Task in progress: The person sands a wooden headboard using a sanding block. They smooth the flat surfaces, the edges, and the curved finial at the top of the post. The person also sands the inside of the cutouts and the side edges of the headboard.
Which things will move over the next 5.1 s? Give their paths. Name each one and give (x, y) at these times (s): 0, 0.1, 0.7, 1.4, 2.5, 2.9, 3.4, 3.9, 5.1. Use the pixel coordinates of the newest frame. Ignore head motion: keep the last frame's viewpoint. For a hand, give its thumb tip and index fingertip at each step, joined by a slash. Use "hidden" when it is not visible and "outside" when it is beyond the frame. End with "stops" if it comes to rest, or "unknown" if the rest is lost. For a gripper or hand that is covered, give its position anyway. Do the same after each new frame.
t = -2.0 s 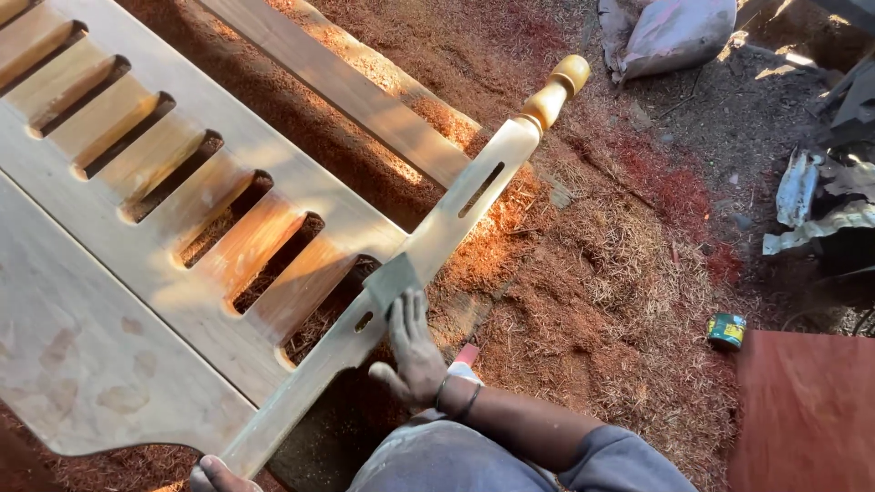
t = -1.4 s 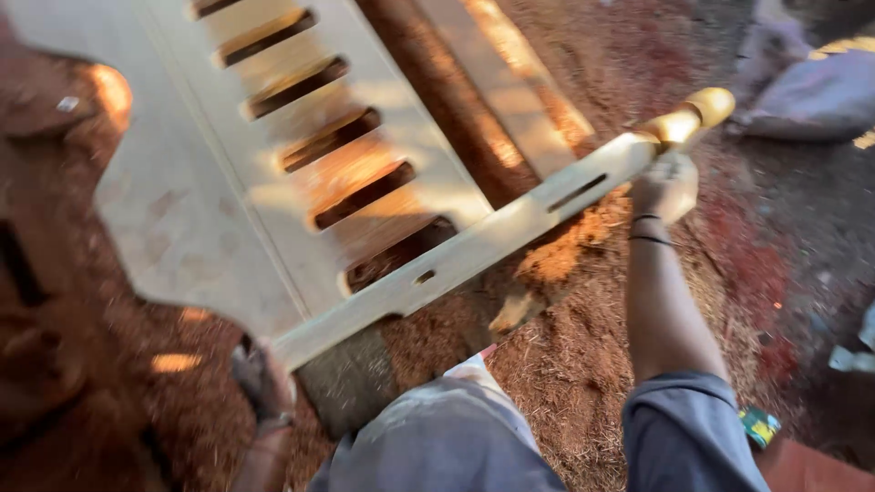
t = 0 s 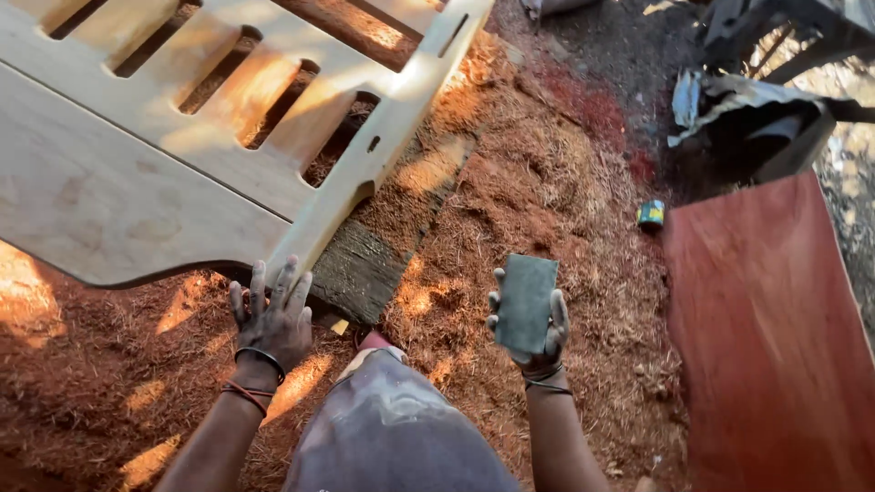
grey-green sandpaper sanding pad: (526, 305) (523, 321) (477, 358) (389, 196) (384, 194) (386, 196) (395, 208) (396, 194) (397, 191)
left hand: (305, 314)/(304, 273) (310, 317)/(303, 275) (325, 310)/(334, 275) (308, 308)/(336, 264) (310, 315)/(343, 270) (307, 315)/(344, 271) (308, 313)/(335, 277) (308, 313)/(342, 269) (308, 315)/(344, 269)
right hand: (563, 293)/(510, 265) (560, 310)/(508, 278) (494, 356)/(483, 333) (363, 204)/(389, 184) (363, 207)/(385, 177) (364, 208)/(389, 180) (375, 209)/(397, 193) (373, 200)/(395, 180) (373, 198)/(392, 176)

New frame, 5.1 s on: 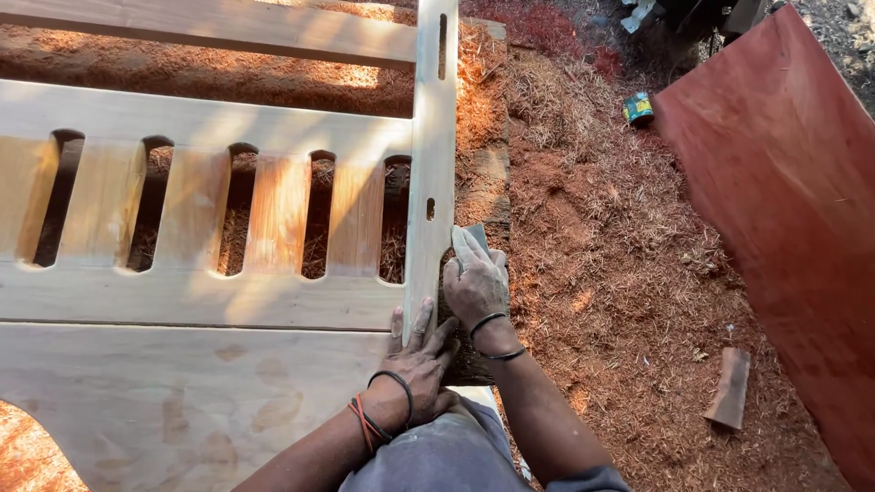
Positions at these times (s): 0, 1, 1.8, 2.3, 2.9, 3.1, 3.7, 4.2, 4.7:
grey-green sandpaper sanding pad: (470, 245) (468, 249) (462, 248) (465, 244) (466, 249) (462, 252) (509, 336) (534, 318) (441, 280)
left hand: (454, 402)/(455, 340) (452, 404)/(455, 336) (450, 400)/(450, 336) (449, 399)/(448, 333) (452, 398)/(452, 335) (454, 402)/(451, 342) (469, 300)/(469, 283) (472, 303)/(477, 301) (377, 270)/(362, 253)
right hand: (453, 263)/(456, 230) (452, 264)/(459, 236) (448, 263)/(449, 232) (449, 258)/(451, 227) (448, 263)/(455, 231) (444, 267)/(459, 231) (557, 329)/(485, 296) (493, 326)/(487, 315) (458, 265)/(448, 241)

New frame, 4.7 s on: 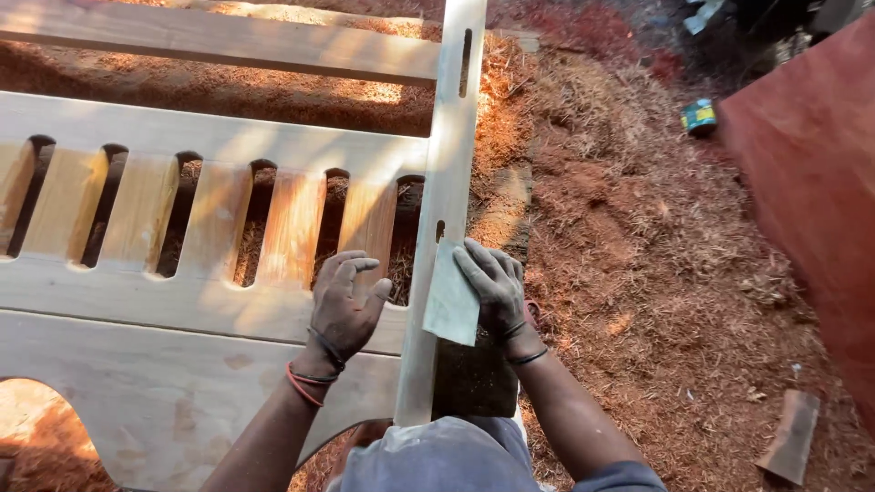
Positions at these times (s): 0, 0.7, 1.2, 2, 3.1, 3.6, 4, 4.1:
grey-green sandpaper sanding pad: (454, 294) (465, 308) (462, 308) (471, 315) (467, 327) (455, 309) (454, 327) (455, 316)
left hand: (385, 284)/(372, 266) (388, 234)/(366, 210) (392, 234)/(364, 205) stops
right hand: (472, 279)/(463, 254) (478, 286)/(459, 261) (478, 284)/(452, 265) (478, 293)/(456, 270) (472, 303)/(450, 276) (468, 296)/(447, 270) (463, 302)/(445, 273) (461, 299)/(444, 270)

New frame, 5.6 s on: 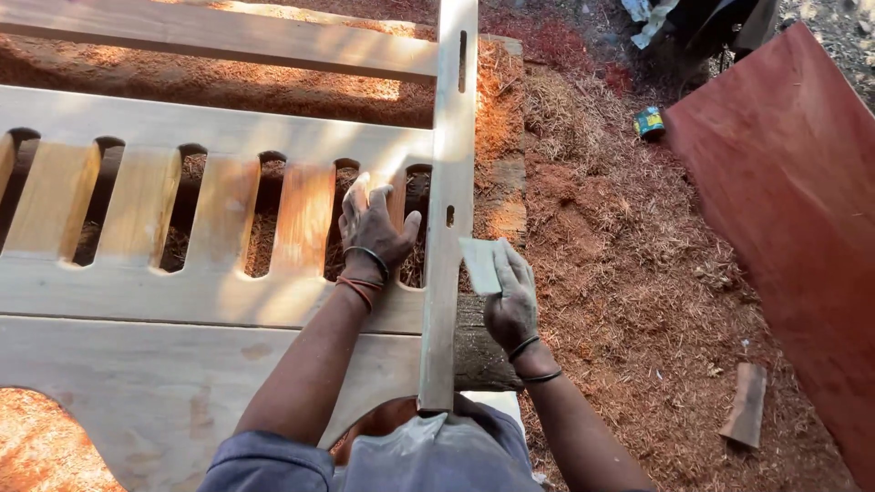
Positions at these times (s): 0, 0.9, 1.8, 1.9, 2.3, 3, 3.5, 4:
grey-green sandpaper sanding pad: (483, 265) (423, 357) (428, 309) (428, 299) (425, 309) (425, 274) (428, 270) (422, 295)
left hand: (416, 219)/(385, 187) (415, 216)/(390, 189) (357, 187)/(368, 182) stops
right hand: (492, 273)/(492, 246) (451, 364)/(445, 320) (462, 325)/(450, 282) (463, 318)/(452, 271) (461, 333)/(449, 283) (459, 310)/(445, 264) (459, 308)/(451, 264) (457, 322)/(449, 276)

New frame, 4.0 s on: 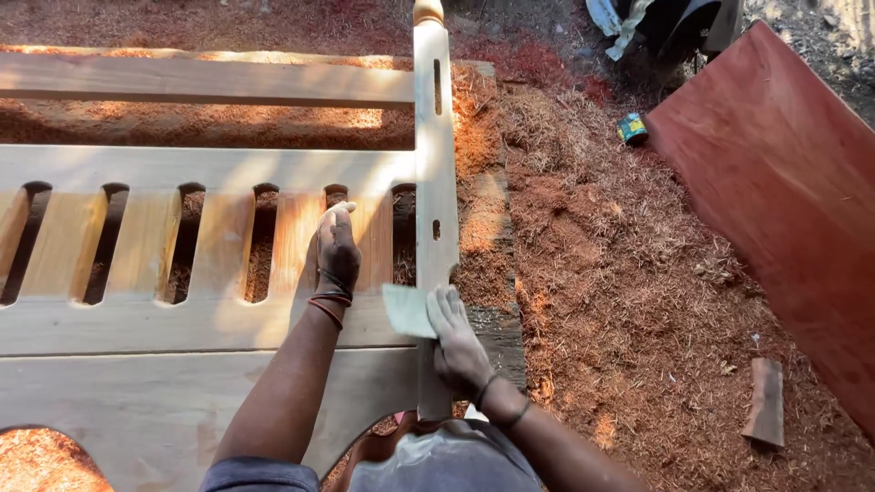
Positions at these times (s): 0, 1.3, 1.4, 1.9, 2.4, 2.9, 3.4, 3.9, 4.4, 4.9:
grey-green sandpaper sanding pad: (412, 310) (497, 244) (494, 244) (430, 300) (434, 284) (435, 307) (433, 289) (440, 262) (441, 300) (461, 356)
left hand: (341, 210)/(354, 206) (349, 212)/(355, 211) (350, 212)/(355, 211) (356, 209)/(359, 210) (360, 211)/(359, 209) stops
right hand: (447, 334)/(435, 289) (512, 253)/(495, 241) (510, 253)/(494, 241) (457, 318)/(448, 293) (457, 322)/(453, 285) (456, 332)/(450, 292) (455, 312)/(451, 275) (461, 301)/(455, 263) (464, 340)/(454, 299) (462, 358)/(460, 327)

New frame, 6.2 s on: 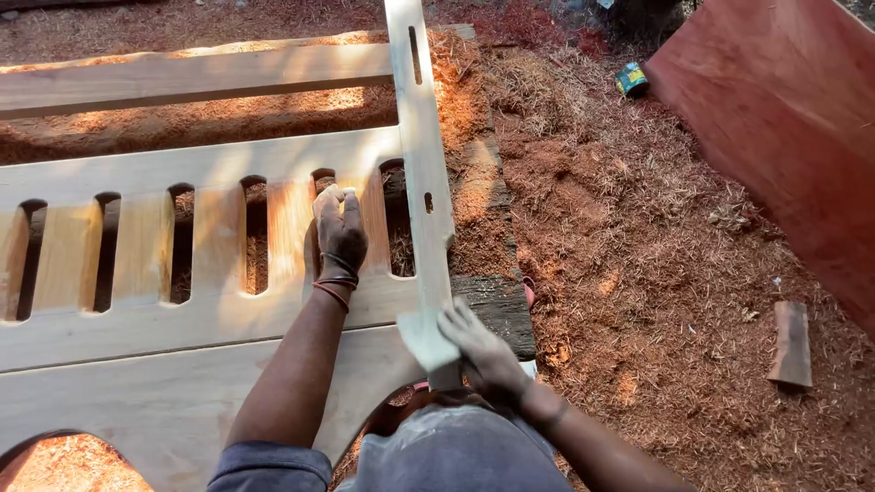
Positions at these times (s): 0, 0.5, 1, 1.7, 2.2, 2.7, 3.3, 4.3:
grey-green sandpaper sanding pad: (429, 338) (430, 336) (427, 317) (438, 398) (436, 371) (439, 399) (439, 382) (441, 327)
left hand: (350, 195)/(352, 196) (383, 211)/(348, 194) (387, 219)/(352, 193) (385, 215)/(354, 187) (387, 213)/(354, 187) stops
right hand: (471, 348)/(446, 315) (466, 348)/(445, 317) (456, 340)/(441, 311) (463, 410)/(451, 376) (459, 387)/(449, 353) (465, 407)/(454, 373) (469, 398)/(454, 363) (461, 353)/(456, 316)

